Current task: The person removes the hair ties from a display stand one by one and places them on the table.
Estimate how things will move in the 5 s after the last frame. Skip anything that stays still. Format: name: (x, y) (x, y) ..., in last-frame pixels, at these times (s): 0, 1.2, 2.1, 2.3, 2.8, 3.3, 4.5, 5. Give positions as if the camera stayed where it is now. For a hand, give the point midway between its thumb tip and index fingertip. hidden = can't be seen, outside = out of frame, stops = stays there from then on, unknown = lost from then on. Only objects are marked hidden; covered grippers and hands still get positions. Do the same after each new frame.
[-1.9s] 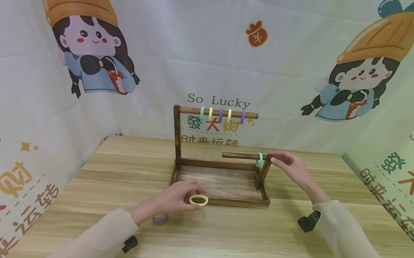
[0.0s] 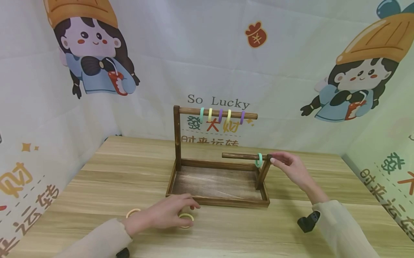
left hand: (193, 209) (209, 178) (223, 161) (227, 158) (235, 153) (244, 153) (253, 157) (254, 158)

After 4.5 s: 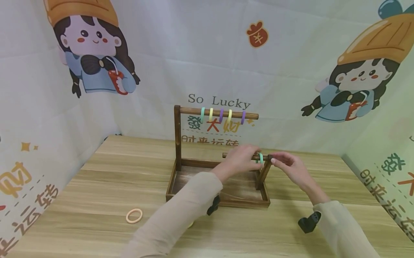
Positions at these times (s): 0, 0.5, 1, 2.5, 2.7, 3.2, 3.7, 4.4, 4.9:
mint green hair tie: (261, 159) (261, 159) (258, 158) (232, 155) (228, 154) (218, 153) (213, 163) (216, 184) (217, 201)
left hand: (253, 157) (254, 158) (251, 158) (230, 155) (226, 154) (217, 152) (213, 161) (216, 181) (217, 199)

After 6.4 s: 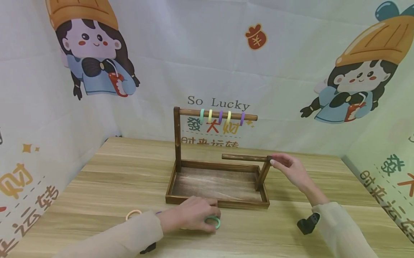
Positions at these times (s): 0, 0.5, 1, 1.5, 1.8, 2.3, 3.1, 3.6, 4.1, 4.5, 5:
purple hair tie: (242, 119) (242, 119) (242, 119) (242, 119) (242, 119) (242, 119) (242, 119) (243, 117) (244, 117) (247, 117) (255, 117)
left hand: (212, 217) (202, 182) (177, 175) (174, 183) stops
right hand: (261, 156) (261, 156) (261, 156) (261, 156) (263, 152) (260, 128) (237, 117) (233, 118) (234, 118) (237, 118) (245, 119)

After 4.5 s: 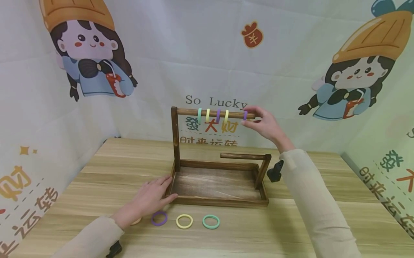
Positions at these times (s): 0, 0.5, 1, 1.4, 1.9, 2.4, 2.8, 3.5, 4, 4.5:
purple hair tie: (245, 116) (253, 116) (263, 117) (264, 126) (263, 140) (259, 156) (254, 169) (246, 190) (241, 204) (238, 214)
right hand: (235, 117) (242, 118) (251, 117) (255, 126) (254, 139) (249, 154) (243, 166) (237, 186) (232, 198) (229, 208)

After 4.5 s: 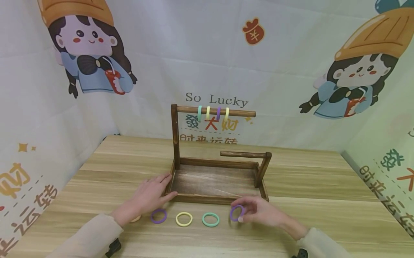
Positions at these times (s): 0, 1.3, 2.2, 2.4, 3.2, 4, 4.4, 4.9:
purple hair tie: (237, 213) (233, 221) stops
right hand: (229, 206) (235, 184) (240, 131) (240, 123) (228, 109) (220, 113) (218, 114) (225, 113)

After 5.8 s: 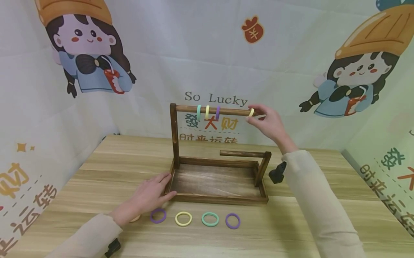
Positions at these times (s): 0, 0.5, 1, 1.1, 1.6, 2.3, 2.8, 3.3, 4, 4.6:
yellow hair tie: (251, 113) (259, 114) (264, 120) (264, 122) (263, 134) (262, 153) (261, 170) (260, 192) (258, 210) (256, 216)
right hand: (239, 113) (247, 114) (253, 118) (254, 120) (253, 131) (252, 150) (252, 167) (251, 187) (247, 204) (245, 209)

